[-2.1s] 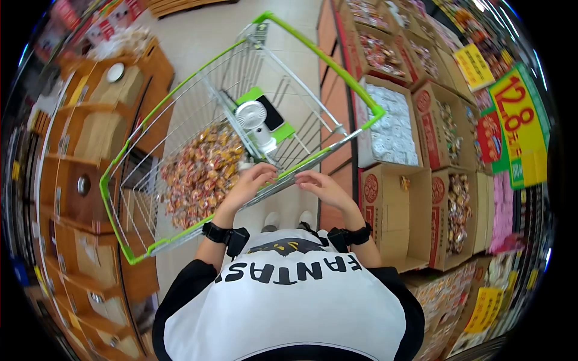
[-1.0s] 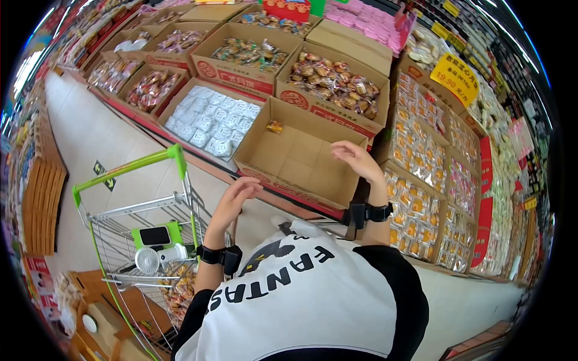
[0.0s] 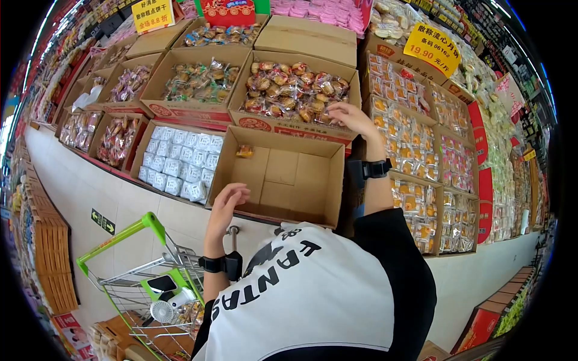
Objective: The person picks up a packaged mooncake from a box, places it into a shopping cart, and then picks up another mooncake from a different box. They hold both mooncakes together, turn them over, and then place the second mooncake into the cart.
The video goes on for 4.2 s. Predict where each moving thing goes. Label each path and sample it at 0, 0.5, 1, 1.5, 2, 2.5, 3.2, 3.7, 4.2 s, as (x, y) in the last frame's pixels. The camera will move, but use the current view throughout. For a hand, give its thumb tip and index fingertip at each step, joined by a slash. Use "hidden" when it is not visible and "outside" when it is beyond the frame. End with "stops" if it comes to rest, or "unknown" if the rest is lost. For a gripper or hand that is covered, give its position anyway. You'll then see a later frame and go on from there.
mooncake in clear and red wrapper: hidden hidden (304, 111) (291, 98) (246, 160) (239, 159) stops
left hand: (238, 191)/(245, 184) (239, 187)/(245, 181) (242, 184)/(247, 178) (243, 177)/(249, 171) (238, 168)/(236, 151) (235, 169)/(228, 153) (234, 171)/(228, 156) stops
right hand: (331, 110)/(328, 109) (298, 117)/(298, 114) (298, 111)/(303, 104) (292, 105)/(300, 84) (258, 156)/(244, 151) (273, 122)/(265, 111) (296, 126)/(296, 124) (293, 126)/(293, 124) (290, 118)/(292, 111)

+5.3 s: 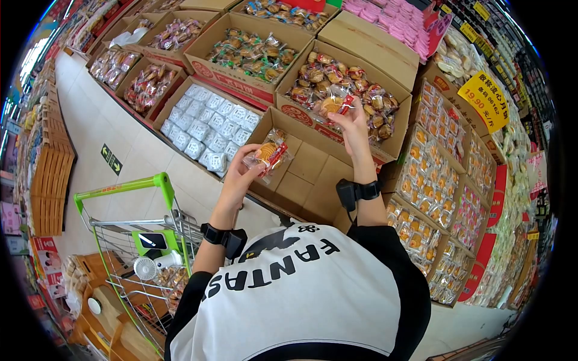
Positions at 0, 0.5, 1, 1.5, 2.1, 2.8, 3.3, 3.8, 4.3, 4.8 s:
mooncake in clear and red wrapper: (268, 153) (265, 153) (250, 164) (210, 221) (179, 294) (185, 331) (197, 337) (188, 343) hidden hidden
mooncake in clear and red wrapper: (333, 106) (321, 112) (298, 122) (238, 172) (175, 280) (182, 328) (193, 334) (184, 341) hidden hidden
left hand: (264, 162)/(261, 145) (259, 164)/(256, 146) (246, 176)/(241, 154) (206, 234)/(196, 211) (181, 303)/(168, 292) (189, 336)/(183, 335) (195, 342)/(194, 337) (190, 348)/(189, 345) (187, 339)/(186, 334) (181, 308)/(180, 301)
right hand: (331, 111)/(342, 96) (321, 118)/(332, 98) (302, 126)/(307, 104) (245, 173)/(242, 152) (181, 281)/(167, 269) (187, 332)/(173, 320) (191, 337)/(187, 327) (186, 343)/(177, 333) (194, 326)/(190, 323) (192, 302)/(187, 298)

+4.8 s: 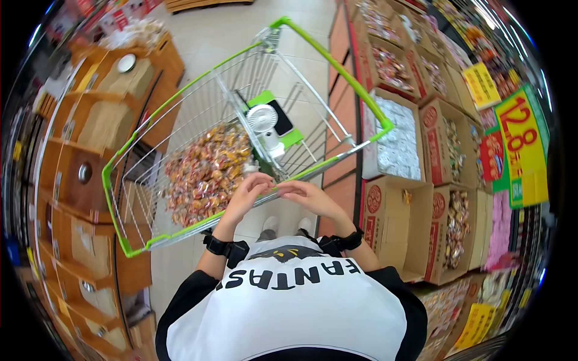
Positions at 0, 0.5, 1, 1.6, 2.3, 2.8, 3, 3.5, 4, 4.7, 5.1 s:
mooncake in clear and red wrapper: hidden hidden hidden hidden hidden hidden hidden hidden (461, 218) (477, 206) (463, 193)
mooncake in clear and red wrapper: hidden hidden hidden hidden hidden hidden hidden hidden (465, 216) (483, 205) (470, 183)
left hand: (266, 182)/(271, 177) (331, 181)/(337, 181) (375, 198)/(379, 199) (403, 200)/(405, 203) (419, 194)/(421, 196) (420, 192)/(422, 195) (419, 193)/(420, 195) (418, 193)/(419, 196) (418, 193)/(418, 195) (425, 192)/(425, 195) (446, 195)/(449, 190)
right hand: (286, 194)/(279, 185) (351, 201)/(348, 191) (413, 236)/(413, 227) (451, 266)/(451, 261) (472, 232)/(472, 231) (465, 221)/(471, 220) (461, 219)/(470, 216) (456, 215)/(466, 213) (460, 217)/(465, 219) (481, 211)/(481, 214) (467, 198)/(469, 196)

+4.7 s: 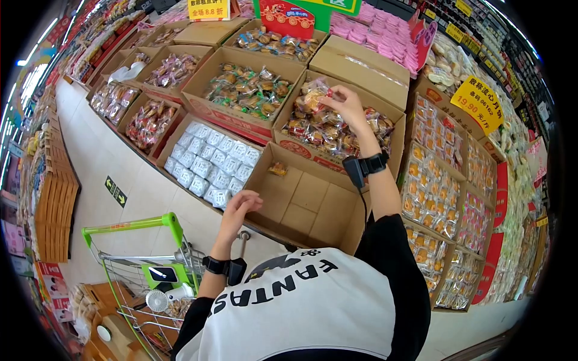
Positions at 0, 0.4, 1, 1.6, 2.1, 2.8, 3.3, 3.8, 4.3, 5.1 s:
mooncake in clear and red wrapper: (312, 102) (254, 172) (230, 214) (206, 246) (188, 289) (191, 322) (188, 345) (189, 358) outside hidden
mooncake in clear and red wrapper: (316, 88) (245, 152) (235, 176) (230, 226) (209, 282) (190, 328) (183, 337) (186, 355) outside hidden
left hand: (251, 197)/(257, 194) (248, 201)/(247, 186) (230, 218)/(227, 211) (200, 249)/(201, 245) (182, 292)/(183, 289) (189, 322)/(182, 314) (178, 341)/(175, 330) (184, 360)/(181, 354) outside/(206, 360) (202, 359)/(201, 353)
right hand: (322, 96)/(328, 95) (264, 169)/(267, 155) (244, 191)/(248, 178) (238, 226)/(230, 214) (221, 269)/(208, 283) (200, 320)/(188, 331) (194, 330)/(178, 341) (190, 355)/(170, 353) (209, 360)/(202, 353) (199, 349)/(195, 347)

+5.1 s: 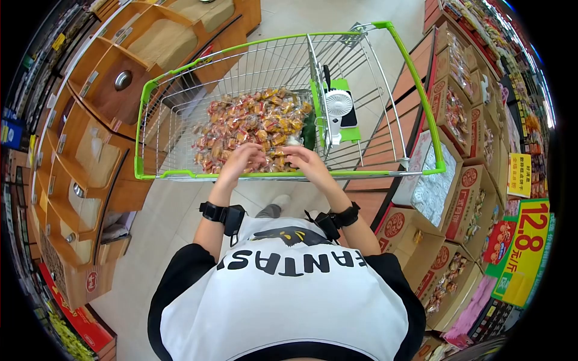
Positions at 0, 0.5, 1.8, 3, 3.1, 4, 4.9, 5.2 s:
left hand: (254, 147)/(261, 146) (317, 160)/(323, 163) (406, 237)/(404, 241) (443, 244)/(440, 248) (442, 246)/(440, 250) (439, 243)/(437, 248) (434, 239)/(432, 243) (438, 239)/(436, 241)
right hand: (288, 156)/(284, 147) (330, 170)/(331, 172) (417, 287)/(411, 279) (437, 321)/(436, 320) (435, 316)/(435, 315) (423, 291)/(426, 289) stops

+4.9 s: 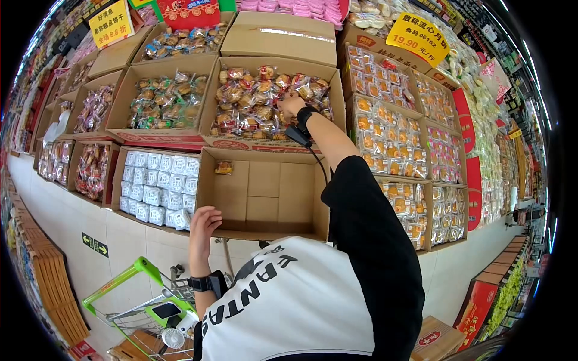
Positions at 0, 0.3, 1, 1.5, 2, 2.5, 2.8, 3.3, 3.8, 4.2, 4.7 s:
mooncake in clear and red wrapper: hidden hidden hidden hidden hidden hidden (281, 112) (232, 136) (192, 229) (172, 236) (170, 237)
mooncake in clear and red wrapper: hidden hidden hidden hidden hidden hidden (288, 121) (247, 155) (220, 248) (214, 233) (213, 219)
left hand: (206, 211)/(213, 206) (202, 214)/(206, 208) (192, 221)/(194, 213) (189, 224)/(191, 216) (187, 225)/(189, 217) (184, 228)/(187, 220) (184, 230)/(186, 221) (197, 226)/(193, 213) (201, 236)/(190, 217) (169, 241)/(177, 229) (164, 246)/(174, 230)
right hand: (290, 118)/(282, 105) (292, 117)/(281, 103) (293, 116)/(288, 110) (293, 115)/(280, 104) (294, 116)/(284, 106) (288, 117)/(290, 112) (288, 115)/(284, 106) (257, 144)/(239, 122) (219, 235)/(194, 219) (214, 223)/(195, 218) (213, 206)/(200, 200)

